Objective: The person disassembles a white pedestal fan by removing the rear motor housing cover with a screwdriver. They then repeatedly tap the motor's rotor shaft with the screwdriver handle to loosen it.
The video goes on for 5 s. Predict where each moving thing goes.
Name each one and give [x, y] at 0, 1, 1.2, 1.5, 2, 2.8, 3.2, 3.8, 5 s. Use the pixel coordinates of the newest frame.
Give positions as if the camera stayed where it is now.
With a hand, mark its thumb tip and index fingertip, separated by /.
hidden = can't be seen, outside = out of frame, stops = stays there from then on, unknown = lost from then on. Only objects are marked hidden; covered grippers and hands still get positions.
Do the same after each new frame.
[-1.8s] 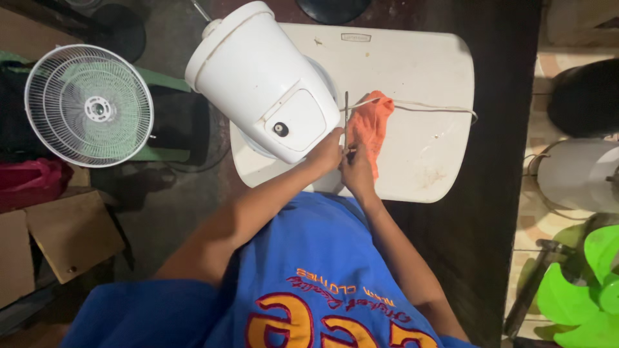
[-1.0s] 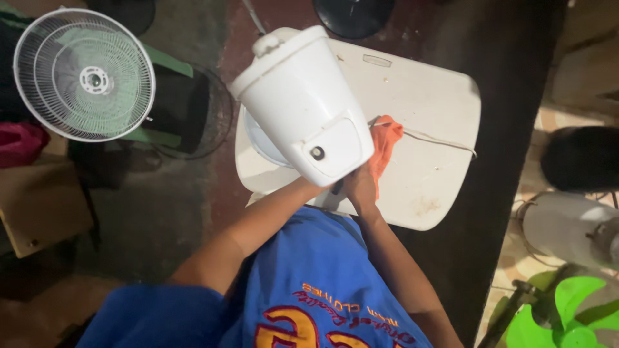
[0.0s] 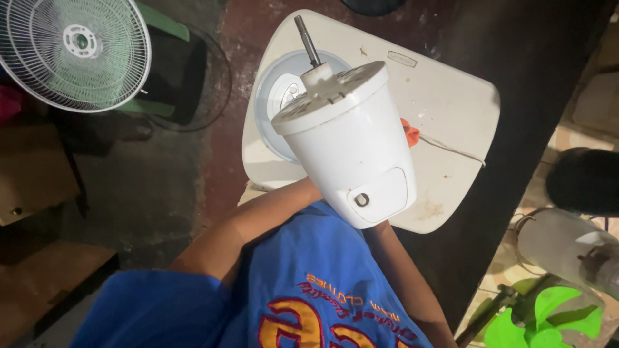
large screwdriver with black and orange handle: hidden [406, 201] [425, 209] [435, 210] [403, 203] [408, 192] [405, 191] [413, 199] hidden
left hand: [371, 166]/[376, 166] [371, 181]/[382, 184] [377, 177]/[388, 179] [383, 178]/[393, 181] [390, 181]/[401, 187] [372, 197]/[379, 182] [380, 206]/[387, 193] [371, 192]/[376, 182] [384, 197]/[382, 186]
right hand: [339, 180]/[347, 157] [397, 213]/[401, 205] [417, 220]/[423, 212] [428, 219]/[434, 214] [399, 213]/[407, 203] [404, 212]/[407, 202] [403, 211]/[405, 202] [414, 215]/[420, 200] [394, 210]/[395, 200]

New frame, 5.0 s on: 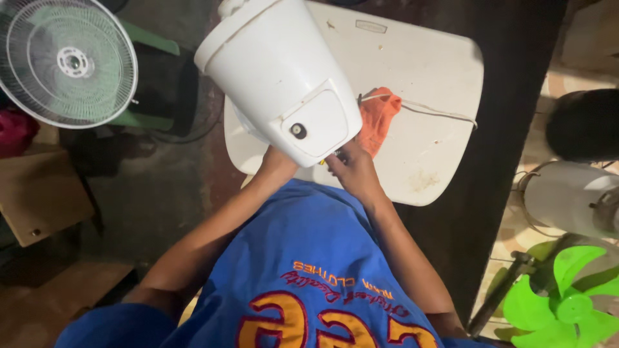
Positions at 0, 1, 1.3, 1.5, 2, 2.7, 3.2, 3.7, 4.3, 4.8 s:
white fan body with motor housing: [280, 79] [280, 79] [319, 62] [320, 60] [319, 49] [302, 37] [302, 37] [302, 37] [302, 37] [322, 34]
small white plastic knob: hidden [325, 144] [311, 126] [311, 101] [319, 92] [304, 146] [302, 129] hidden hidden hidden
left hand: [313, 143]/[312, 133] [248, 94]/[246, 56] [218, 20]/outside [213, 22]/outside [186, 20]/outside [267, 145]/[277, 125] [297, 142]/[299, 134] [296, 156]/[301, 143] [208, 65]/[185, 17] [236, 60]/[222, 18]
right hand: [326, 154]/[326, 145] [332, 156]/[349, 131] [330, 135]/[329, 108] [325, 117]/[322, 90] [336, 96]/[351, 60] [319, 154]/[329, 143] [301, 131]/[302, 130] [317, 126]/[321, 120] [315, 126]/[332, 110] [321, 120]/[331, 113]

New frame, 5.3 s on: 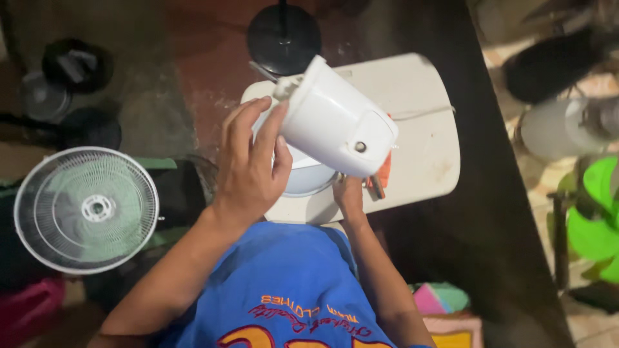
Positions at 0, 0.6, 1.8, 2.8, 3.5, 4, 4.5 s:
white fan body with motor housing: [337, 118] [323, 109] [364, 103] [374, 72] [382, 75] [372, 85] [374, 81]
small yellow-handled screwdriver: hidden [391, 178] [455, 77] [455, 13] [441, 151] [382, 144] [378, 138]
left hand: [284, 144]/[286, 109] [314, 113]/[318, 80] [347, 95]/[339, 74] [362, 125]/[355, 137] [373, 116]/[370, 80] [356, 119]/[363, 91] [353, 109]/[365, 93]
right hand: [340, 178]/[344, 162] [380, 194]/[389, 179] [397, 141]/[416, 76] [429, 41]/[429, 15] [431, 162]/[431, 136] [382, 170]/[387, 141] [383, 165]/[387, 138]

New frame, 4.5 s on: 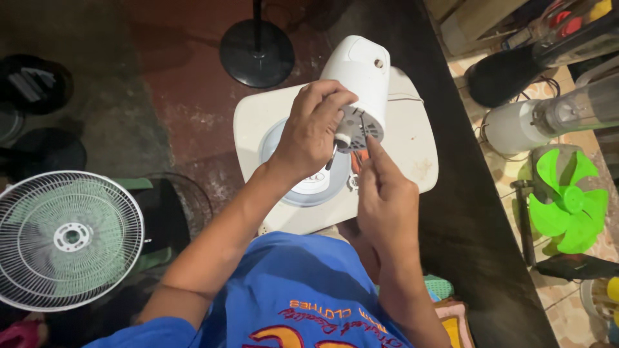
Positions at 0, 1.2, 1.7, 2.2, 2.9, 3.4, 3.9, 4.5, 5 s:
white fan body with motor housing: [355, 89] [356, 90] [358, 88] [359, 90] [360, 87] [359, 95] [347, 91] [342, 92] [357, 90]
small yellow-handled screwdriver: [367, 138] [392, 156] [382, 102] [377, 100] [403, 104] [346, 179] [340, 177] [352, 175] [348, 167]
left hand: [339, 113]/[350, 98] [331, 117]/[351, 96] [352, 128]/[353, 98] [347, 126]/[356, 102] [351, 123]/[357, 96] [350, 122]/[344, 95] [317, 156]/[320, 136] [316, 145]/[302, 126] [316, 113]/[312, 96]
right hand: [369, 166]/[371, 140] [396, 168]/[386, 152] [360, 133]/[378, 111] [359, 130]/[375, 110] [388, 116]/[385, 107] [348, 168]/[340, 166] [341, 166]/[341, 167] [360, 151]/[360, 134] [352, 153]/[349, 149]

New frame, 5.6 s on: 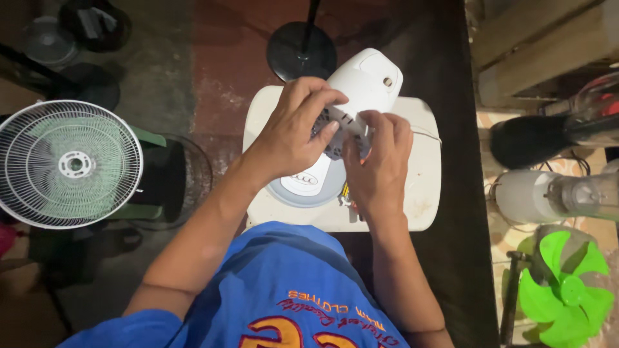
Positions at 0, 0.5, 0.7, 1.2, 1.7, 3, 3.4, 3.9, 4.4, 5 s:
large screwdriver with black and orange handle: [361, 195] [361, 195] [361, 195] [361, 195] [361, 195] [395, 191] [454, 221] [419, 176] [456, 175] [456, 178]
left hand: [334, 129]/[341, 99] [327, 127]/[337, 101] [325, 134]/[336, 105] [316, 128]/[337, 112] [320, 130]/[338, 109] [335, 132]/[336, 115] [333, 134]/[332, 112] [326, 138]/[334, 126] [332, 128]/[335, 99] [330, 129]/[337, 102]
right hand: [347, 138]/[362, 114] [340, 135]/[357, 116] [341, 134]/[358, 120] [332, 143]/[355, 126] [340, 142]/[360, 126] [395, 213]/[404, 200] [486, 265]/[526, 258] [384, 175]/[402, 151] [375, 141]/[385, 136] [375, 145]/[388, 140]

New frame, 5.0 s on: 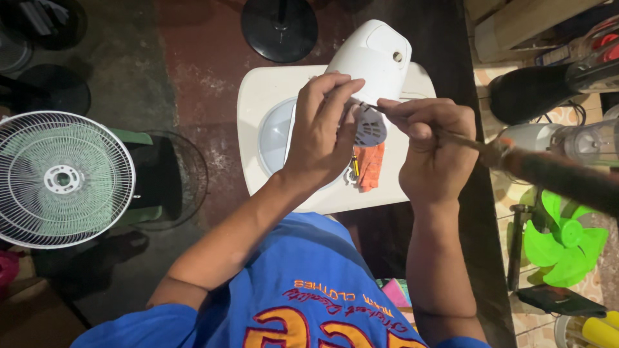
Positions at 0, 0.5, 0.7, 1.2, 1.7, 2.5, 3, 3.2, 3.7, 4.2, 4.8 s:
white fan body with motor housing: [369, 77] [370, 79] [371, 81] [370, 79] [373, 79] [368, 81] [367, 87] [366, 87] [352, 93] [413, 89] [378, 132]
large screwdriver with black and orange handle: [498, 155] [436, 212] [382, 229] [403, 210] [454, 214] [403, 236] [474, 233] [483, 225] [425, 162] [492, 116] [430, 127]
left hand: [351, 112]/[360, 83] [353, 108]/[360, 87] [355, 108]/[363, 91] [346, 122]/[363, 91] [355, 107]/[365, 91] [352, 110]/[363, 95] [304, 112]/[312, 77] [330, 138]/[325, 103] [336, 133]/[333, 124] [365, 116]/[371, 81] [335, 134]/[345, 123]
right hand: [412, 127]/[419, 119] [383, 155]/[389, 150] [357, 162]/[365, 159] [365, 136]/[371, 136] [403, 163]/[398, 150] [374, 162]/[376, 168] [434, 182]/[421, 165] [440, 175]/[426, 160] [399, 149]/[401, 115] [459, 118]/[476, 88] [413, 143]/[415, 132]

